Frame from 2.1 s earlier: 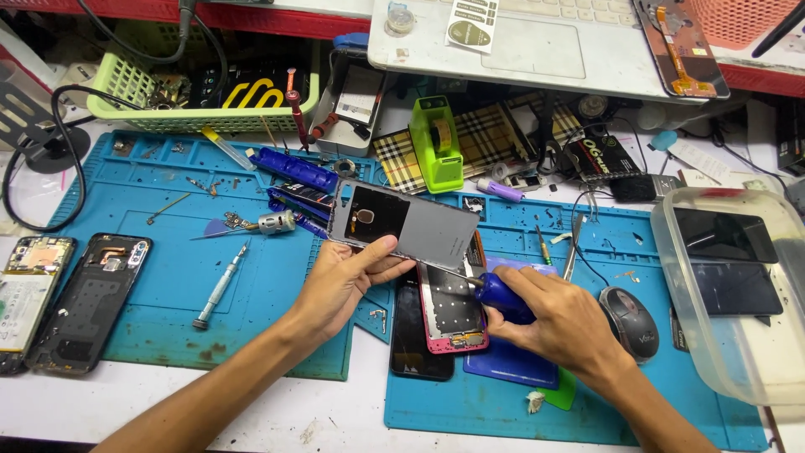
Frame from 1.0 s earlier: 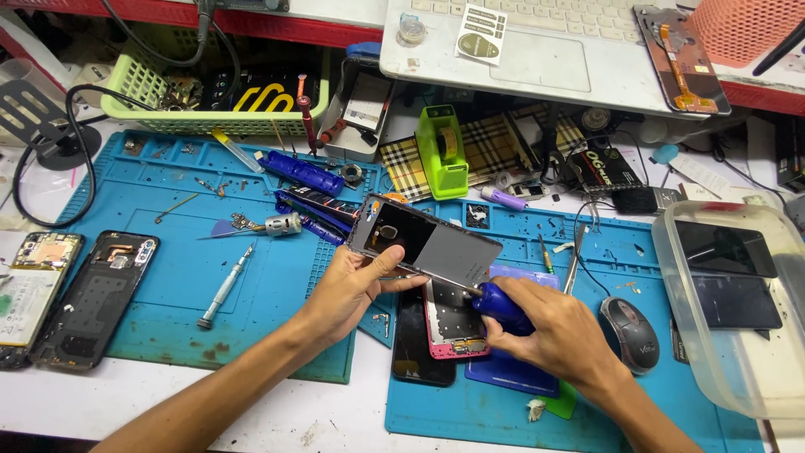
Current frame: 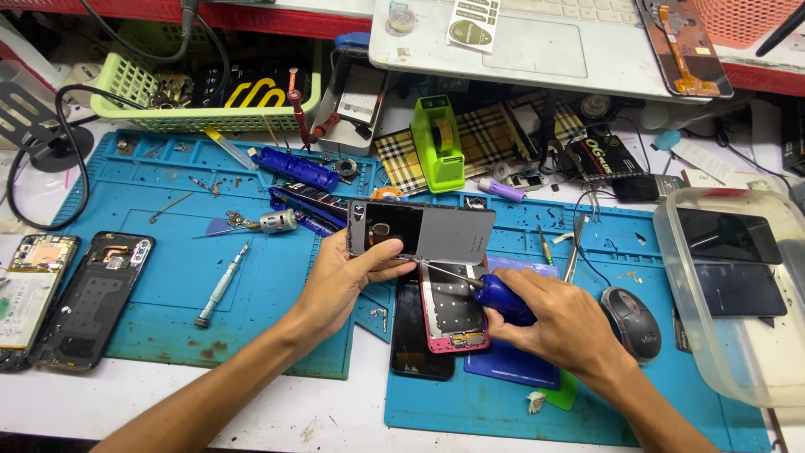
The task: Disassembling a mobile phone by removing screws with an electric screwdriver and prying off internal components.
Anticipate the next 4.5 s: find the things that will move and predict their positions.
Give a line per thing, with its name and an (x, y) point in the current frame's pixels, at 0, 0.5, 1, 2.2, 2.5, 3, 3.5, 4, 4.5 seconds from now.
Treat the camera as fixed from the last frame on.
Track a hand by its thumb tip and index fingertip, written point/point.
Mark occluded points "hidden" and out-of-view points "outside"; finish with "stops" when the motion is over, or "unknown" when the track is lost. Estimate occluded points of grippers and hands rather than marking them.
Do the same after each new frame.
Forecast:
gray phone back cover: (421, 233) (414, 223) (412, 221) (415, 221) (442, 262) (453, 272) (474, 235) (480, 226) (485, 230)
blue electric screwdriver: (506, 298) (512, 295) (518, 289) (517, 295) (516, 300) (512, 309) (520, 298) (520, 295) (530, 292)
left hand: (397, 243)/(394, 243) (392, 233)/(402, 229) (388, 231)/(398, 227) (392, 230)/(404, 222) (419, 271)/(413, 225) (430, 294)/(431, 270) (417, 286)/(413, 283) stops
right hand: (487, 317)/(494, 273) (495, 307)/(499, 275) (501, 301)/(507, 271) (498, 309)/(496, 276) (504, 314)/(491, 296) (492, 326)/(487, 294) (506, 312)/(506, 274) (508, 310)/(516, 272) (513, 310)/(524, 270)

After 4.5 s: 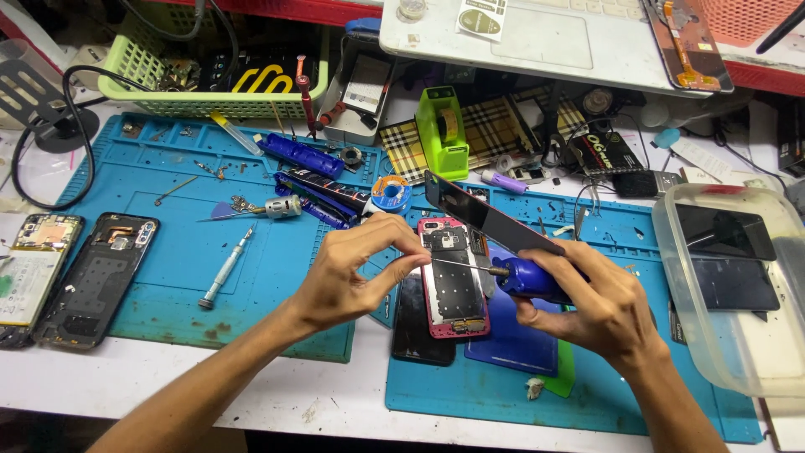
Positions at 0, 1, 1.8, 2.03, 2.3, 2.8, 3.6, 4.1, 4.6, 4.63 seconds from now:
gray phone back cover: (491, 219) (553, 208) (561, 209) (543, 212) (524, 213) (524, 212) (566, 208) (556, 198) (482, 273) (481, 273)
blue electric screwdriver: (533, 279) (586, 260) (570, 256) (557, 263) (541, 264) (546, 266) (587, 257) (575, 259) (536, 265) (535, 261)
left hand: (426, 265)/(424, 262) (430, 231)/(418, 233) (486, 231)/(499, 205) (469, 232)/(479, 227) (443, 224)/(448, 232) (442, 222)/(448, 230) (383, 157)/(386, 165) (455, 233)/(449, 217) (411, 206)/(424, 196) (419, 209)/(429, 201)
right hand: (516, 297)/(528, 258) (556, 259)/(569, 230) (545, 261)/(560, 229) (529, 267)/(545, 234) (523, 270)/(535, 241) (525, 270)/(543, 243) (562, 261)/(591, 229) (547, 255)/(563, 229) (510, 276)/(511, 252) (512, 271)/(516, 251)

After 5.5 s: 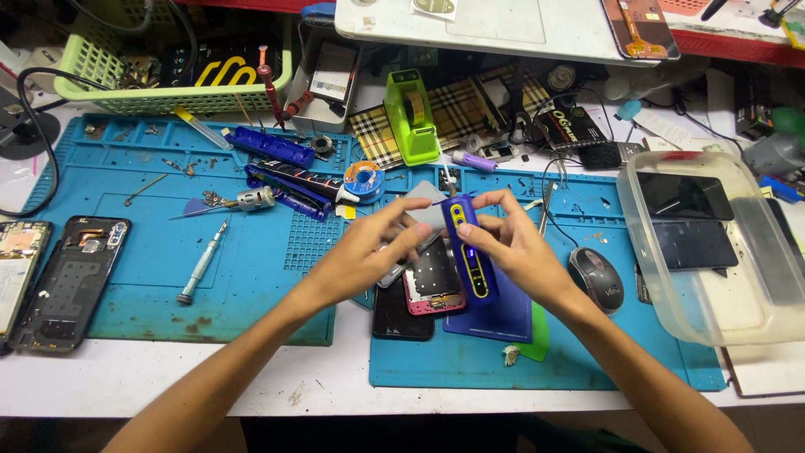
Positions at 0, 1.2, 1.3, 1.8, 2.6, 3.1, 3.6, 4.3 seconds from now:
gray phone back cover: (413, 226) (416, 200) stops
blue electric screwdriver: (469, 249) (388, 271) (388, 275) (380, 298) (380, 318) (374, 323) (375, 319) (372, 314)
cream utility knife: (485, 106) (486, 152) (481, 156) (473, 200) (463, 233) (498, 197) (462, 235) (485, 218)
left hand: (425, 231)/(433, 202) (412, 212)/(430, 215) (411, 211)/(429, 222) (414, 216)/(415, 255) (429, 235)/(445, 257) (434, 246)/(444, 274) (428, 235)/(451, 262) (419, 228)/(455, 249)
right hand: (458, 234)/(468, 211) (510, 164)/(489, 176) (507, 178)/(480, 179) (492, 214)/(489, 221) (462, 246)/(457, 224) (496, 208)/(491, 193) (464, 247)/(459, 227) (481, 231)/(479, 210)

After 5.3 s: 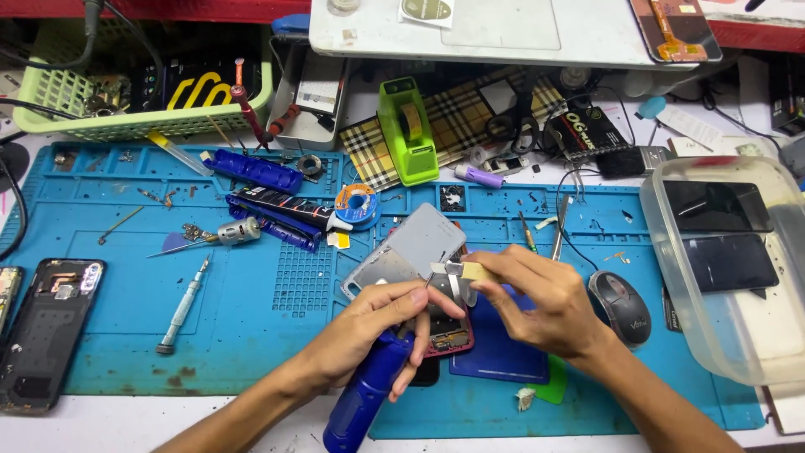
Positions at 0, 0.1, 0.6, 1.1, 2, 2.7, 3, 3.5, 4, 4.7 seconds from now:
blue electric screwdriver: (367, 390) (368, 390) (361, 395) (362, 394) (355, 394) (355, 409) (359, 409) (364, 416) (358, 403) (347, 413)
cream utility knife: (477, 272) (478, 269) (510, 221) (479, 270) (517, 239) (500, 274) (503, 275) (568, 242) (505, 286) (488, 308)
left hand: (428, 294)/(462, 319) (429, 294)/(461, 318) (430, 297)/(467, 323) (426, 291)/(472, 307) (424, 294)/(474, 312) (442, 320)/(484, 343) (444, 315)/(489, 338) (459, 337)/(496, 366) (438, 312)/(458, 347) (450, 338)/(461, 377)
right hand: (478, 285)/(472, 261) (478, 281)/(473, 259) (506, 230)/(505, 218) (477, 282)/(474, 259) (512, 247)/(497, 239) (464, 287)/(465, 291) (471, 280)/(470, 284) (547, 228)/(543, 237) (467, 293)/(454, 274) (471, 318)/(477, 313)

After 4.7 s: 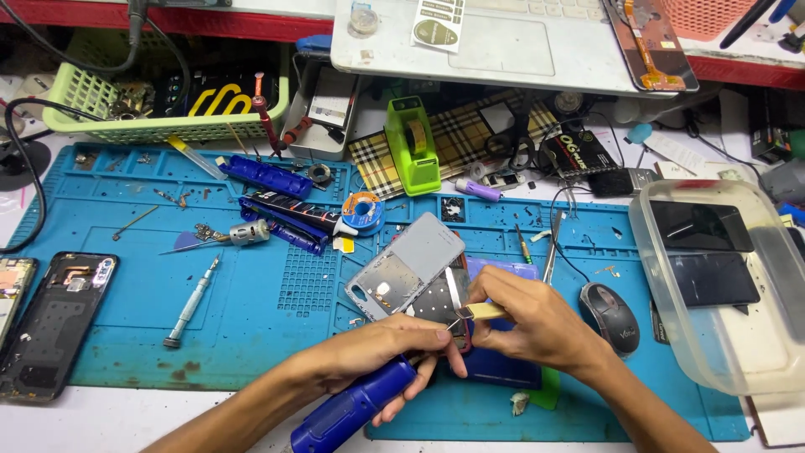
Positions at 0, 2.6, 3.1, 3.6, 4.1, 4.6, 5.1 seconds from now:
gray phone back cover: (405, 267) (405, 267) (405, 267) (405, 267) (408, 269) (408, 260) (372, 231)
blue electric screwdriver: (353, 406) (512, 267) (496, 271) (499, 271) (503, 260) (491, 266) (491, 268)
cream utility knife: (488, 311) hidden (536, 242) stops
right hand: (472, 323)/(477, 317) (498, 255)/(485, 240) (482, 265)/(474, 249) (484, 258)/(477, 251) (492, 258)/(486, 265) (474, 273)/(485, 253) (475, 275)/(478, 249)

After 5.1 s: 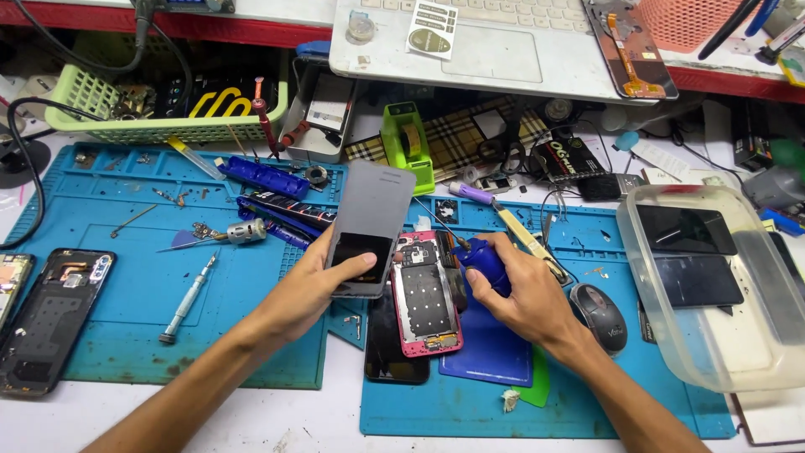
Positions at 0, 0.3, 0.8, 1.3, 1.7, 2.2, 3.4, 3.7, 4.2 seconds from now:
gray phone back cover: (370, 229) (354, 234) (360, 234) (358, 236) (357, 236) (355, 233) (340, 225) (336, 223) (335, 221)
blue electric screwdriver: (485, 266) (478, 274) (473, 281) (471, 283) (474, 285) stops
left hand: (374, 253)/(379, 217) (371, 255)/(381, 238) (368, 251)/(388, 255) (366, 251)/(389, 258) (365, 250)/(388, 255) (362, 251)/(383, 252) (356, 231)/(377, 222) stops
right hand: (470, 272)/(473, 247) (463, 282)/(460, 249) (454, 291)/(456, 257) (453, 292)/(454, 258) (455, 295)/(455, 262) (455, 300)/(452, 265) (457, 299)/(454, 265) (454, 300)/(454, 267) (453, 305)/(452, 271)

